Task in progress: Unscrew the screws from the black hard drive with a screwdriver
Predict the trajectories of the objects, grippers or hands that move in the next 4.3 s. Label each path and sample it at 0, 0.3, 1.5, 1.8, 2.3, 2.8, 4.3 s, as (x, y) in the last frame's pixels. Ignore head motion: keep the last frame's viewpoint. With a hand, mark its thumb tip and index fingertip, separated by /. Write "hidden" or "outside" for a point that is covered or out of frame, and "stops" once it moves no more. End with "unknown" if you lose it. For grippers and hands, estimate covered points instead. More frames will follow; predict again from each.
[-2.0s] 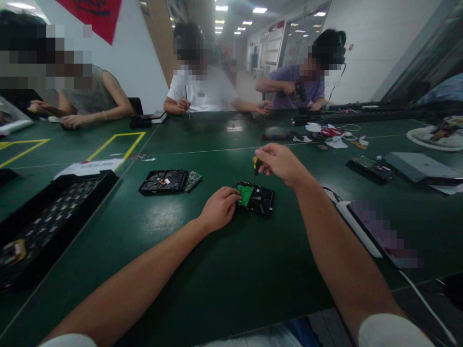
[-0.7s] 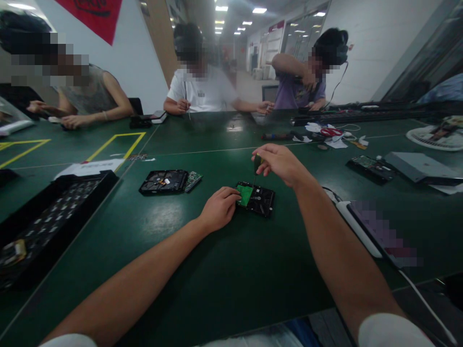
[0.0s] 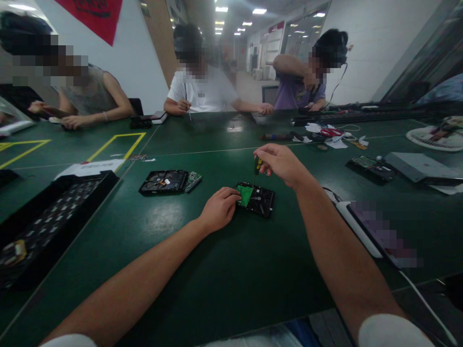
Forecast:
yellow and black screwdriver: (257, 170) (256, 169) (256, 169) (256, 170) (258, 170) (257, 170) (271, 172)
right hand: (255, 152)/(255, 155) (255, 153)/(257, 154) (254, 152)/(256, 155) (255, 153)/(258, 154) (250, 163)/(253, 159) (252, 167)/(251, 160) (271, 175)/(269, 170)

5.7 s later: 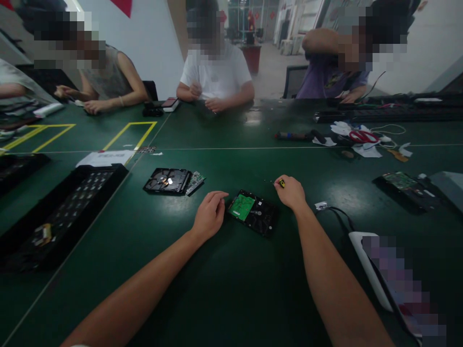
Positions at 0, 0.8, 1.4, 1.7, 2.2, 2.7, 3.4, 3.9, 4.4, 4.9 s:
yellow and black screwdriver: (280, 183) (285, 191) (294, 208) (293, 212) (286, 221) (271, 206) (260, 206) (262, 204) (286, 212) (273, 197)
black hard drive with green circuit board: (253, 212) (253, 212) (255, 211) (253, 215) (250, 225) (249, 226) (249, 229) (249, 229) (247, 230) (242, 236)
left hand: (223, 200)/(230, 194) (226, 202)/(232, 196) (230, 202)/(232, 196) (229, 204)/(232, 198) (231, 202)/(233, 197) (236, 206)/(237, 198) (238, 211)/(239, 201) (238, 211)/(239, 202) (234, 209)/(236, 201) (228, 253)/(233, 218)
right hand: (277, 182)/(276, 183) (277, 190)/(277, 191) (278, 201)/(277, 202) (278, 206)/(277, 207) (272, 222)/(272, 224) (259, 205)/(258, 208) (250, 207)/(249, 209) (252, 203)/(251, 205) (276, 204)/(276, 194) (269, 197)/(278, 182)

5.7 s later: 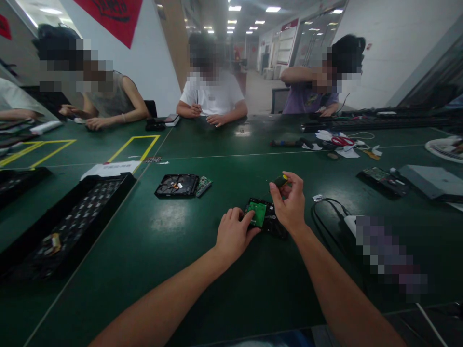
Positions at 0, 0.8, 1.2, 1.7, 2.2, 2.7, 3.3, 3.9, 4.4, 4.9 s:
yellow and black screwdriver: (276, 185) (278, 188) (264, 185) (242, 191) (240, 192) (241, 174) (246, 175) (248, 178) stops
black hard drive with green circuit board: (265, 218) (264, 216) (264, 216) (267, 217) (264, 210) (260, 207) stops
left hand: (258, 227)/(254, 212) (262, 224)/(256, 204) (260, 193)/(260, 186) (249, 191)/(247, 196) (247, 193)/(245, 196) (248, 176)/(240, 156) (248, 180)/(250, 157) (250, 183)/(252, 160) (251, 184)/(254, 161) (251, 185)/(255, 164)
right hand: (271, 185)/(283, 172) (273, 189)/(286, 176) (268, 193)/(277, 175) (290, 217)/(286, 209) (283, 201)/(279, 196) (259, 201)/(273, 187) (252, 207)/(271, 189) stops

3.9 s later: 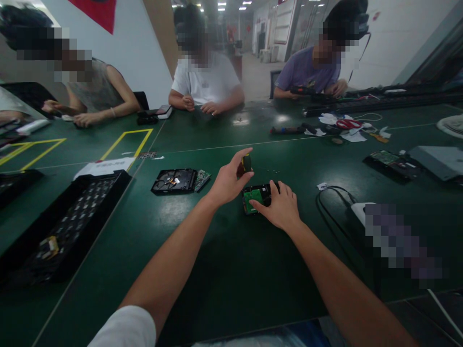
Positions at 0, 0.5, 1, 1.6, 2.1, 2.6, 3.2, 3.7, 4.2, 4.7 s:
yellow and black screwdriver: (248, 169) (249, 169) (249, 171) (252, 172) (252, 172) (253, 172) (254, 171) (256, 173) (252, 172) (256, 175)
left hand: (251, 174)/(252, 149) (252, 175)/(253, 150) (251, 177)/(255, 153) (250, 174)/(261, 152) (253, 170)/(264, 153) (254, 172)/(266, 154) (258, 168)/(267, 154) (260, 163)/(269, 157) (265, 167)/(258, 159) (263, 164)/(268, 165)

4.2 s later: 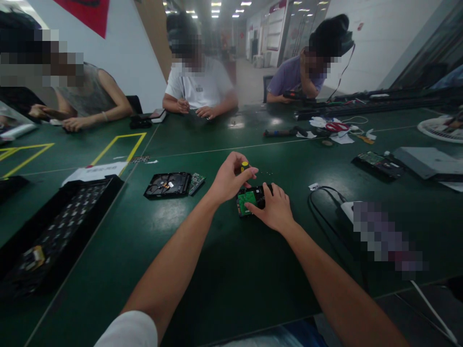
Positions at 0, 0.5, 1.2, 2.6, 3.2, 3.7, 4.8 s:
left hand: (257, 169)/(250, 161) (254, 165)/(259, 166) (249, 160)/(254, 166) (255, 165)/(251, 168) (252, 161)/(253, 166) (257, 166)/(250, 167) (253, 165)/(257, 164)

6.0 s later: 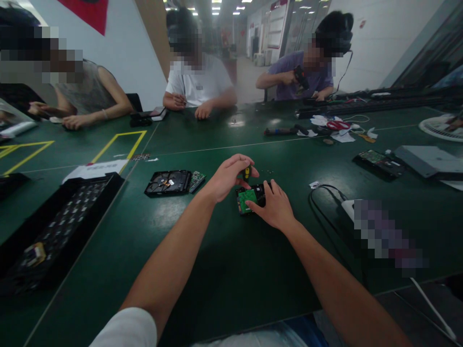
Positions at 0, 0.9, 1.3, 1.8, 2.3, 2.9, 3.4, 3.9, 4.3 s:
left hand: (251, 161)/(254, 163) (258, 164)/(259, 165) (251, 159)/(257, 160) (253, 160)/(255, 160) (255, 161)/(257, 160) (257, 163)/(259, 162) (257, 164)/(254, 159) (255, 162)/(248, 163) (261, 168)/(245, 168)

